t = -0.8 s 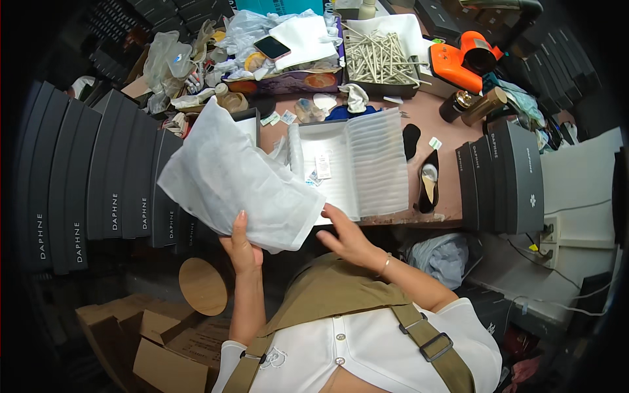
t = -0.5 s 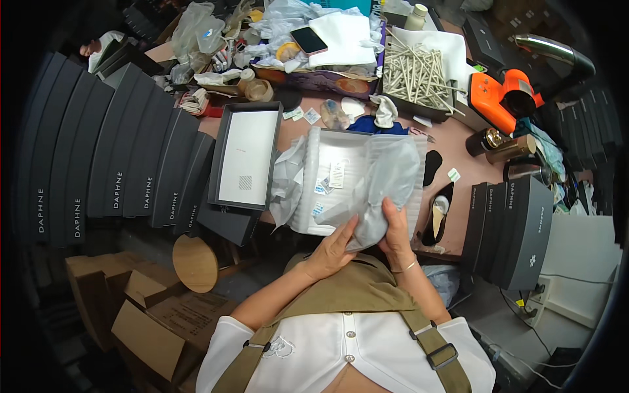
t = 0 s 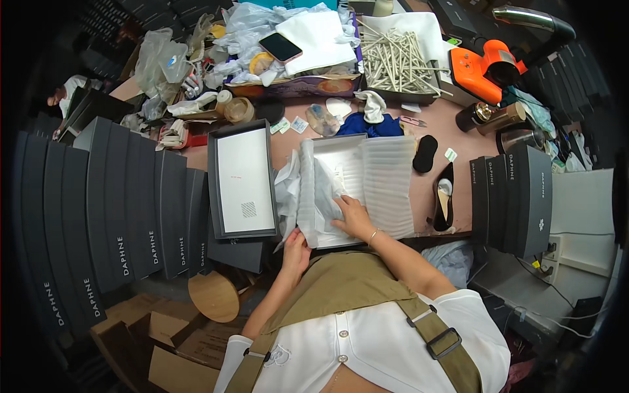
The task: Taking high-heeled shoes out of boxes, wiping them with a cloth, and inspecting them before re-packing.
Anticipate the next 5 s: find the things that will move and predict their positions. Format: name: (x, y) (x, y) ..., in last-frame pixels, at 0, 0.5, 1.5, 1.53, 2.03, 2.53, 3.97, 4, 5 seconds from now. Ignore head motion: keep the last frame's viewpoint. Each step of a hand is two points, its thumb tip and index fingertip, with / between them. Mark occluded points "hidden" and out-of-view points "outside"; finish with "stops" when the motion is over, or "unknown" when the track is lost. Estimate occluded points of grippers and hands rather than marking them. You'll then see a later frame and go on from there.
black high-heeled shoe: (444, 198) (444, 198) (484, 187) (487, 186) (412, 186) (382, 222) hidden hidden hidden
white dust bag: (287, 192) (287, 192) (324, 213) (325, 211) (342, 175) (350, 149) (347, 161) (340, 163) (309, 216)
white ribbed foam sheet: (374, 187) (377, 184) (407, 197) stops
left hand: (306, 231)/(308, 229) (336, 234)/(336, 219) (292, 173)/(296, 168) (296, 161)/(298, 155) (341, 236)/(334, 207) (320, 179)/(320, 169) (347, 229)/(367, 211) (345, 229)/(365, 212) (271, 212)/(273, 173)
right hand: (335, 222)/(337, 198) (331, 215)/(332, 199) (489, 228)/(481, 206) (500, 233)/(485, 206) (438, 216)/(419, 203) (432, 234)/(414, 234) (363, 203)/(361, 173) (352, 205)/(355, 176) (357, 241)/(363, 203)

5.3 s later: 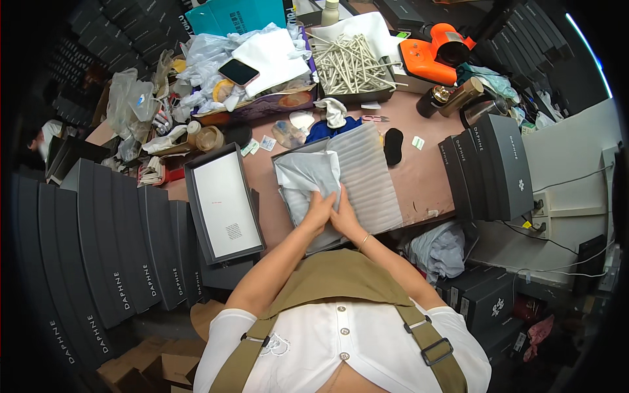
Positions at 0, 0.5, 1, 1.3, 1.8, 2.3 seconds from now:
white ribbed foam sheet: (364, 179) (364, 179) (364, 179) (364, 179) (328, 193) (320, 196)
dark grey shoebox lid: (224, 204) (224, 204) (224, 204) (224, 204) (218, 204) (258, 170)
left hand: (325, 191)/(316, 180) (319, 210)/(310, 189) (321, 210)/(312, 190) (321, 210)/(312, 191) (251, 204)/(238, 205) (262, 212)/(260, 195)
right hand: (326, 208)/(342, 183) (314, 285)/(293, 265) (270, 358)/(222, 344) (330, 352)/(304, 359) (336, 213)/(334, 187) (348, 188)/(337, 174)

